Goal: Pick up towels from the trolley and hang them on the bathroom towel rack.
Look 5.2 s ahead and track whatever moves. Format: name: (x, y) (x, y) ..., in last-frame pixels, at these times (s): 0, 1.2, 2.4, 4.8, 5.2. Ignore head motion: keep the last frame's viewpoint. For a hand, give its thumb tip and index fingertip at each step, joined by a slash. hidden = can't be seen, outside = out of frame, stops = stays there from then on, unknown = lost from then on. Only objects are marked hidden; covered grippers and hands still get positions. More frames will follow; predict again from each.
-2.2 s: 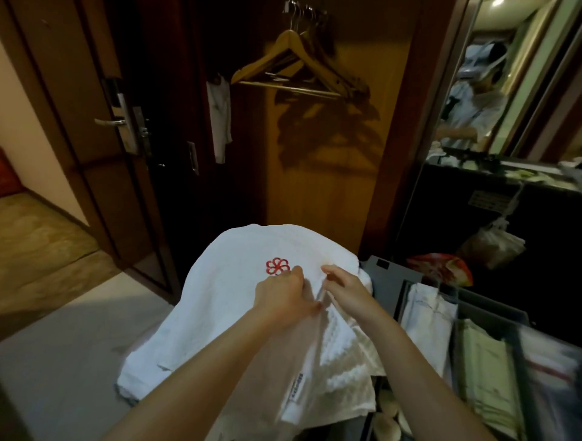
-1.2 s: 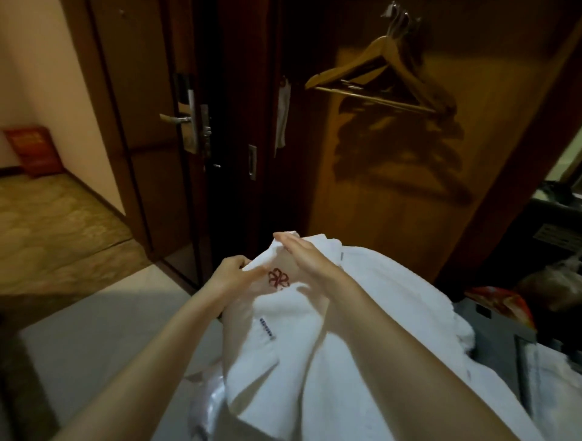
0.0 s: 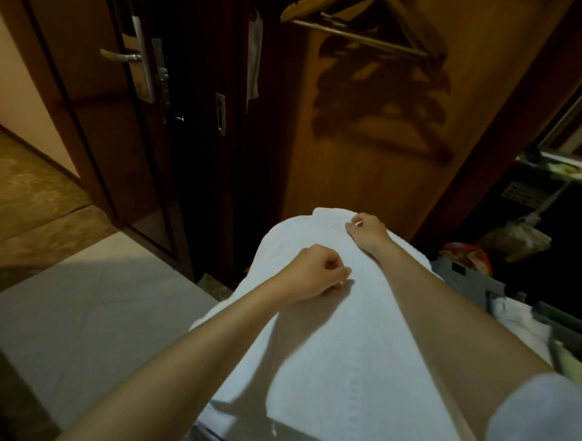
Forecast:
white hand towel with red flower logo: (259, 336) (259, 336) (259, 336) (242, 349) (232, 320)
white hand towel with red flower logo: (382, 336) (375, 334) (320, 338) (327, 361) (327, 361)
left hand: (348, 268)/(342, 281) (335, 288)/(328, 298) (280, 344)/(278, 355) (209, 294)/(214, 304) (182, 247)/(203, 258)
right hand: (348, 223)/(352, 220) (370, 186)/(371, 185) (291, 221)/(306, 202) (254, 262)/(265, 251) (258, 260)/(266, 252)

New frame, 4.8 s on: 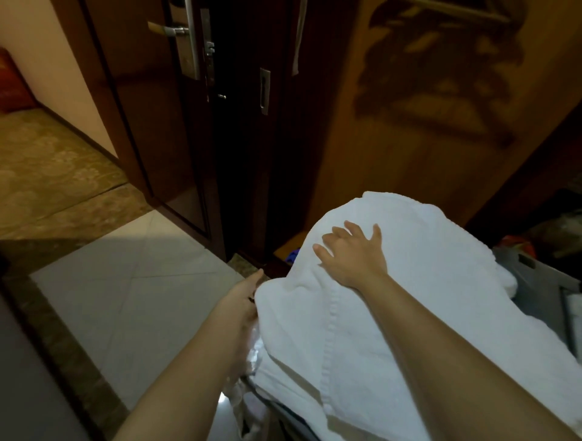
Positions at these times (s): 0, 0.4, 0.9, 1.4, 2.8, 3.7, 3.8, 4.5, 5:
white hand towel with red flower logo: (293, 327) (287, 300) (324, 271) (384, 273) (460, 353) (418, 290) (422, 281) (386, 276) (385, 259)
left hand: (266, 272)/(268, 282) (244, 225)/(262, 237) (360, 188)/(348, 205) (463, 290)/(438, 289) (441, 340)/(445, 369) (427, 169)/(423, 183) (454, 178)/(447, 187) (356, 195)/(348, 187) (347, 173)/(351, 181)
right hand: (316, 243)/(322, 233) (321, 241)/(325, 234) (391, 201)/(365, 202) (491, 238)/(445, 229) (459, 357)/(449, 300) (458, 208)/(442, 214) (468, 186)/(452, 180) (436, 203)/(434, 206) (451, 195)/(442, 198)

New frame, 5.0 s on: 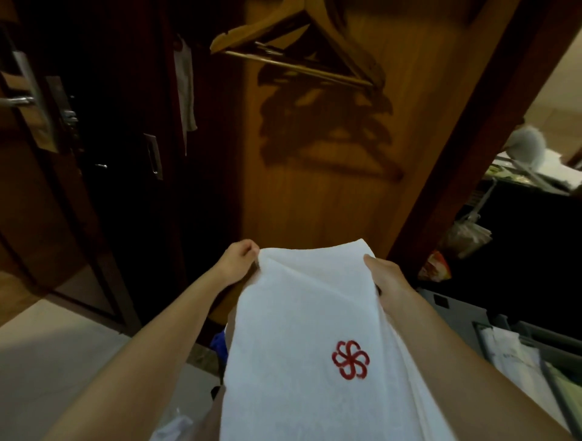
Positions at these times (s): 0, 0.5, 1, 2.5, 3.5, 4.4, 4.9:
white hand towel with red flower logo: (309, 355) (312, 351) (310, 362) outside (333, 423) (332, 390) outside
left hand: (254, 248)/(259, 258) (270, 245)/(269, 255) (263, 277)/(255, 278) outside (252, 308)/(240, 320) (221, 245)/(241, 250) unknown
right hand: (361, 258)/(354, 264) (359, 280)/(362, 283) (358, 291)/(356, 288) outside (374, 310)/(371, 312) (399, 227)/(378, 232) unknown

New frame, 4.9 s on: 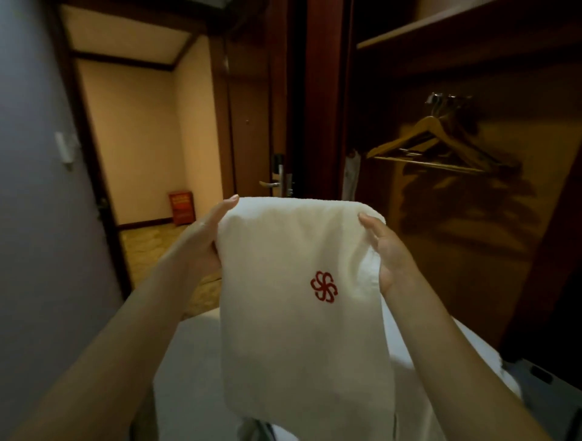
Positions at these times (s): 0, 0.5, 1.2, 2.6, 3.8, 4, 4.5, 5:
white hand towel with red flower logo: (314, 336) (217, 371) hidden hidden outside outside outside outside

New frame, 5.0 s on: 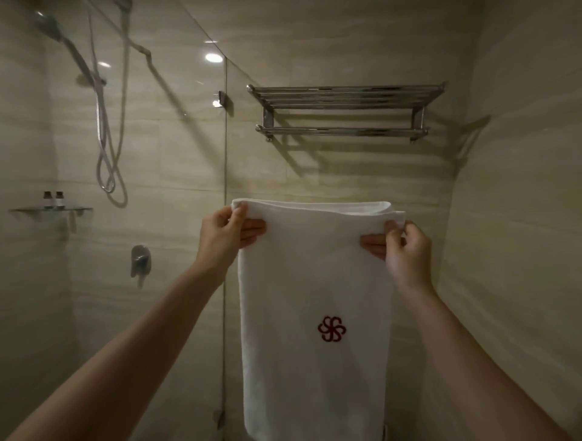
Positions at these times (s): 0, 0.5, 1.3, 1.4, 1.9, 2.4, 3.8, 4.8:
white hand towel with red flower logo: (316, 318) (298, 210) (300, 169) (303, 168) (305, 175) (311, 174) (302, 169) (302, 168)
left hand: (243, 202)/(257, 210) (267, 146)/(275, 149) (276, 101)/(279, 101) (281, 106)/(280, 103) (294, 117)/(290, 117) (286, 135)/(271, 127) (270, 115)/(268, 122) (284, 128)/(277, 119)
right hand: (392, 223)/(382, 230) (342, 173)/(347, 165) (317, 128)/(325, 112) (312, 128)/(324, 112) (312, 122)/(319, 125) (313, 126)/(317, 128) (333, 121)/(333, 116) (334, 122)/(337, 121)

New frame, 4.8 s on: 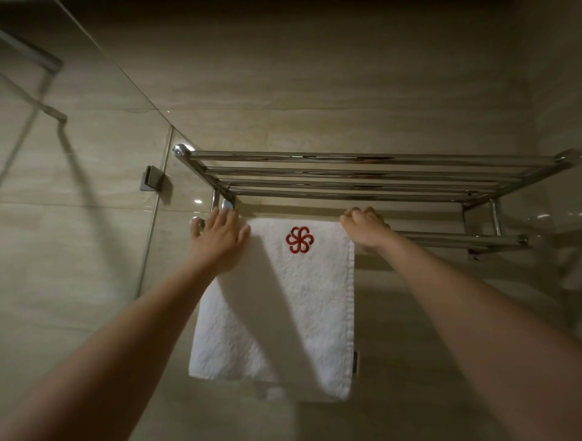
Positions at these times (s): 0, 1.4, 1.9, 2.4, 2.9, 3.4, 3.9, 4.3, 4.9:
white hand towel with red flower logo: (277, 305) (308, 358) hidden hidden hidden hidden hidden hidden hidden

